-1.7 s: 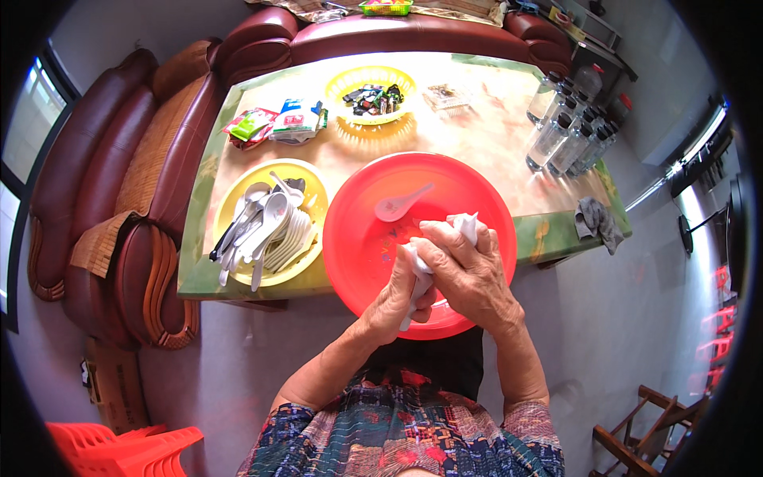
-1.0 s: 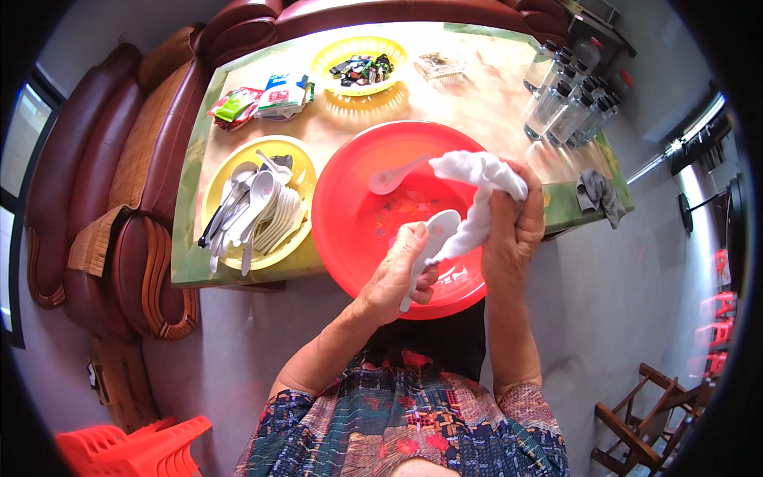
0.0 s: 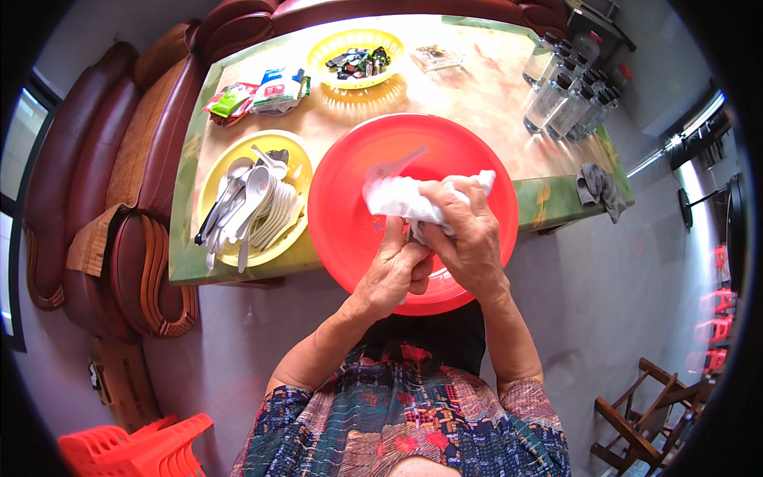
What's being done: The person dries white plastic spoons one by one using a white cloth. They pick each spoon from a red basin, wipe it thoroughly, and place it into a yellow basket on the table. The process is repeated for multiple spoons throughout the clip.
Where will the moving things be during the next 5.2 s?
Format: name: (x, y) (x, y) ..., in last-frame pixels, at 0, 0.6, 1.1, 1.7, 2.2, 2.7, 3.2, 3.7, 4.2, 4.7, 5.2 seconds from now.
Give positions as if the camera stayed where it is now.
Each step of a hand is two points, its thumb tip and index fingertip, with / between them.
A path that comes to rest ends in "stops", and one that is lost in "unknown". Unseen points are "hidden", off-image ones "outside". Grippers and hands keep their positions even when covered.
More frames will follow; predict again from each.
white cloth: (420, 198) (421, 194) (430, 206) (448, 197) (428, 209) (436, 211) (458, 210) (406, 199) (430, 254) (423, 223) (429, 225)
white plastic spoon: (416, 234) (407, 231) (411, 218) (413, 203) (414, 191) (414, 187) (380, 204) (394, 211) (408, 218) (397, 202) (405, 239)
left hand: (422, 229)/(425, 215) (414, 215)/(421, 205) (419, 215)/(436, 212) (437, 246)/(438, 239) (411, 219)/(419, 203) (407, 196)/(397, 164) (357, 186)/(389, 172) (370, 195)/(407, 179) (386, 205)/(419, 199) (379, 199)/(414, 191) (381, 204)/(413, 191)
right hand: (437, 216)/(440, 188) (428, 200)/(427, 181) (437, 225)/(430, 203) (458, 177)/(444, 181) (429, 209)/(426, 195) (415, 229)/(428, 218) (457, 205)/(461, 187) (401, 240)/(395, 207) (421, 257)/(424, 224) (397, 262)/(402, 214) (423, 241)/(419, 209)

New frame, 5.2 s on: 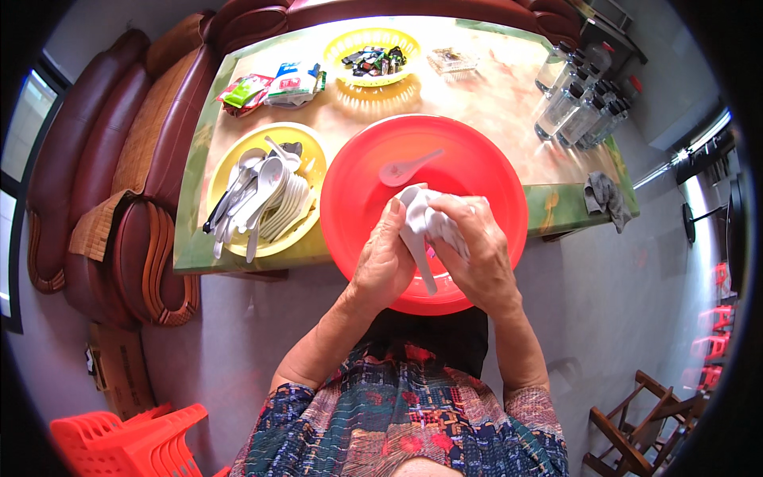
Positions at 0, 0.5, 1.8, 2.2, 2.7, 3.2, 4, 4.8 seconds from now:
white cloth: (441, 223) (425, 257) (414, 273) (428, 273) (433, 271) (446, 270) (496, 275) (500, 272)
white plastic spoon: (416, 236) (394, 210) (378, 221) (286, 176) hidden hidden (290, 217) (290, 217)
nested white plastic spoons: (408, 168) (408, 168) (408, 168) (408, 168) (408, 168) (408, 168) (420, 176) (422, 204)
left hand: (394, 201)/(426, 190) (366, 188)/(399, 178) (372, 190)/(390, 183) (290, 179)/(283, 163) (298, 198)/(298, 186) (335, 186)/(328, 169) (435, 212)/(437, 205) (407, 229)/(392, 223)
right hand: (434, 239)/(432, 207) (420, 282)/(419, 260) (405, 280)/(401, 262) (423, 289)/(422, 263) (428, 287)/(429, 260) (442, 286)/(441, 255) (492, 298)/(493, 258) (497, 291)/(498, 251)

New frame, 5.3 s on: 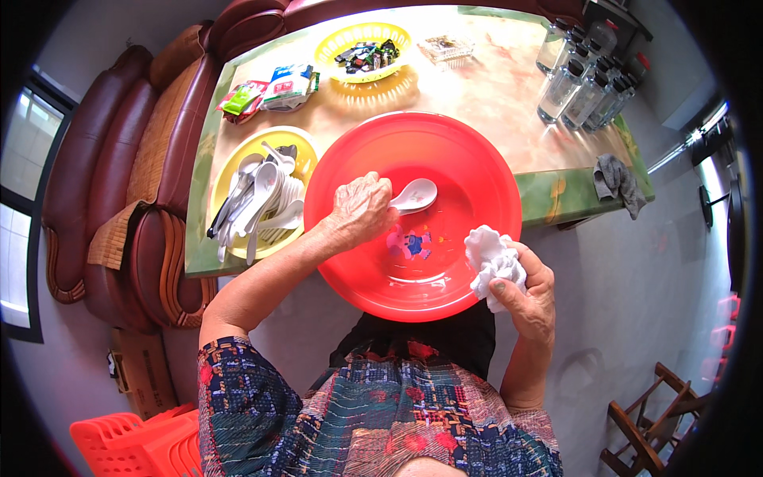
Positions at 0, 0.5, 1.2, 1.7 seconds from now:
white cloth: (495, 265) (495, 267) (516, 258) (463, 177)
left hand: (391, 207)/(379, 202) (385, 206)/(374, 211) (390, 211)/(379, 215) (419, 220)/(418, 225)
right hand: (490, 285)/(494, 242) (491, 287)/(495, 245) (513, 275)/(519, 234) (444, 207)/(448, 183)

